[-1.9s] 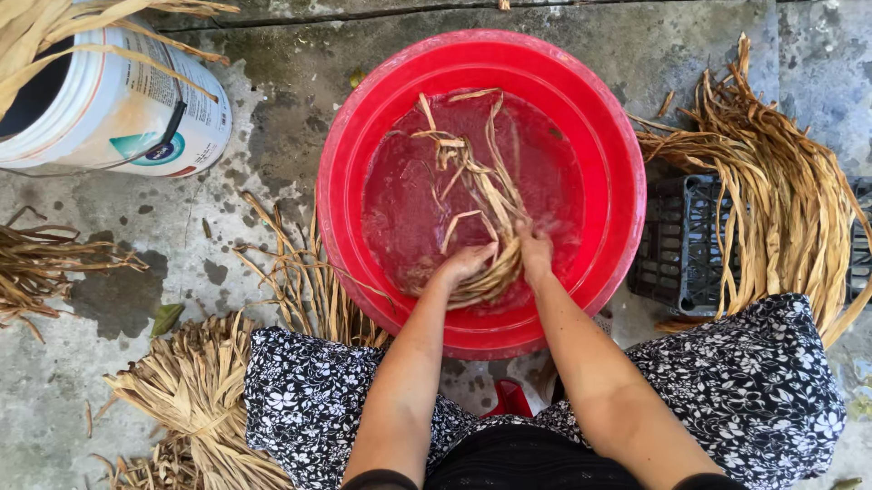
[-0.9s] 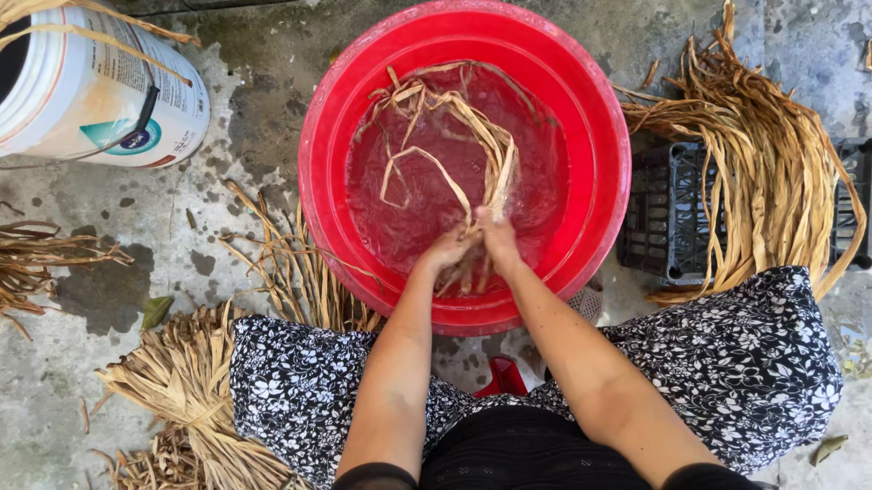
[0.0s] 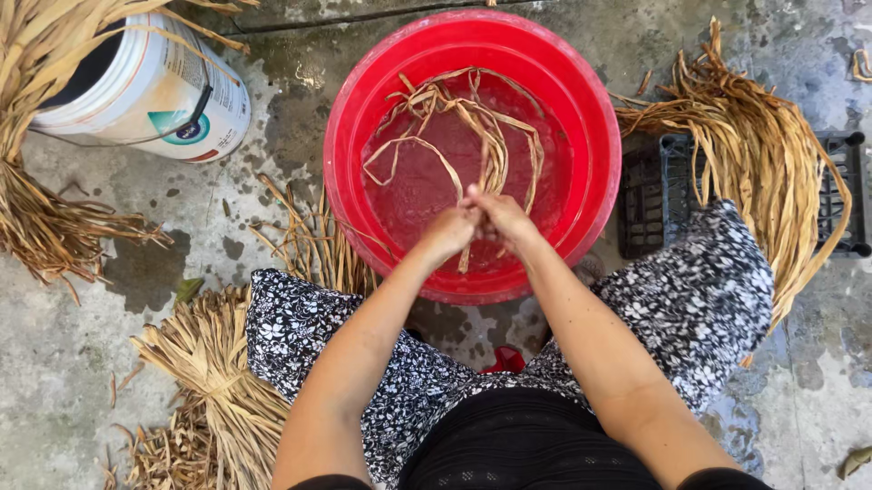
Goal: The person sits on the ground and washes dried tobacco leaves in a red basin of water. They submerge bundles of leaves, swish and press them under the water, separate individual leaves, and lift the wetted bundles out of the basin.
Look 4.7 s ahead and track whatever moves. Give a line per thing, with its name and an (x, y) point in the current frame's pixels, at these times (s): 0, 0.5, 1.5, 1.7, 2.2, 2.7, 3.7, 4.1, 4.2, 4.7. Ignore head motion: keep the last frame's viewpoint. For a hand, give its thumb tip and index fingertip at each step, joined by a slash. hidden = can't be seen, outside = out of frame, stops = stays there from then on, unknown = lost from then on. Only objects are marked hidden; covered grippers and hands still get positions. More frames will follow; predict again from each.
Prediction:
small bundle of long dried tan leaves: (488, 147) (510, 163) (541, 168) (541, 159) (526, 150) (533, 163) (515, 166) (512, 167) (513, 168) (463, 141)
left hand: (476, 205)/(477, 222) (402, 204)/(402, 232) (449, 205)/(457, 203) (457, 199)/(449, 186) (437, 192)/(446, 196) (470, 214)/(467, 214) (439, 190)/(443, 187) (459, 226)/(456, 218) (462, 230)/(454, 227) (370, 173)/(377, 174)
right hand: (474, 186)/(469, 205) (532, 130)/(532, 139) (470, 210)/(466, 215) (470, 184)/(461, 192) (534, 162)/(523, 170) (480, 234)/(479, 231) (470, 246)/(467, 229) (460, 236)/(461, 224) (463, 230)/(464, 220) (535, 164)/(537, 136)

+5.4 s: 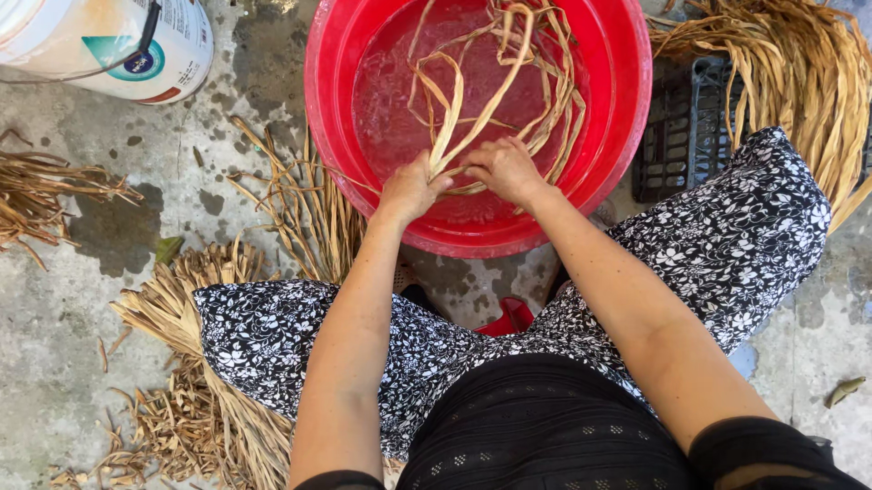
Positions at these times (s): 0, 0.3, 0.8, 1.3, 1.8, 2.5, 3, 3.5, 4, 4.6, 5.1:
small bundle of long dried tan leaves: (493, 102) (488, 102) (442, 81) (488, 99) (463, 96) (470, 103) (421, 74) (451, 89) (417, 75) (437, 89) (452, 94)
left hand: (449, 179)/(437, 165) (432, 154)/(428, 149) (411, 143)/(404, 137) (447, 184)/(442, 168) (434, 158)/(432, 160) (452, 167)/(450, 160) (403, 118)/(415, 117) (445, 171)/(444, 172) (408, 126)/(408, 126) (445, 161)/(445, 160) (454, 181)/(456, 178)
right hand: (460, 174)/(457, 165) (494, 127)/(486, 124) (459, 193)/(457, 178) (455, 183)/(455, 173) (477, 150)/(488, 150) (475, 143)/(476, 147) (500, 153)/(513, 122) (441, 208)/(436, 206) (486, 178)/(484, 172) (474, 159)/(466, 157) (464, 164)/(464, 164)

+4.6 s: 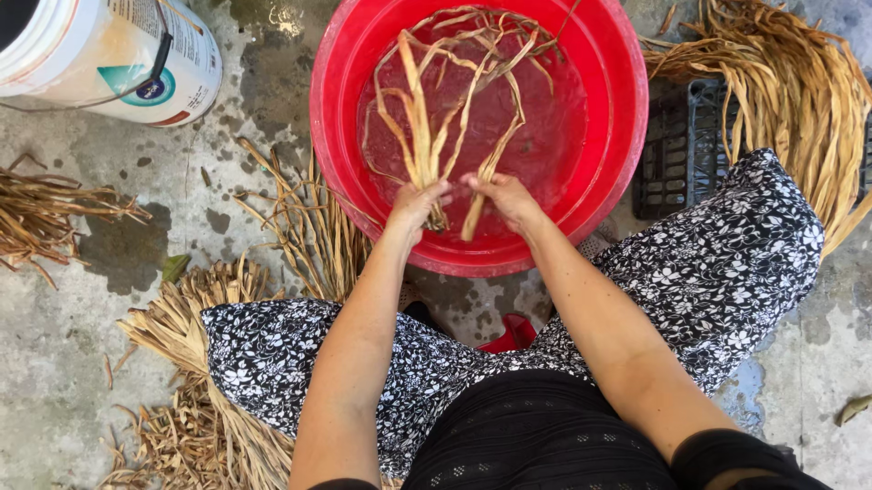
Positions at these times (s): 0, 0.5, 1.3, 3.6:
small bundle of long dried tan leaves: (439, 109) (453, 114) (459, 108) outside
left hand: (447, 179)/(447, 178) (456, 197)/(457, 195) (481, 214)/(477, 205) (445, 93)/(420, 67)
right hand: (475, 177)/(468, 175) (466, 181)/(465, 181) (456, 192)/(448, 197) outside

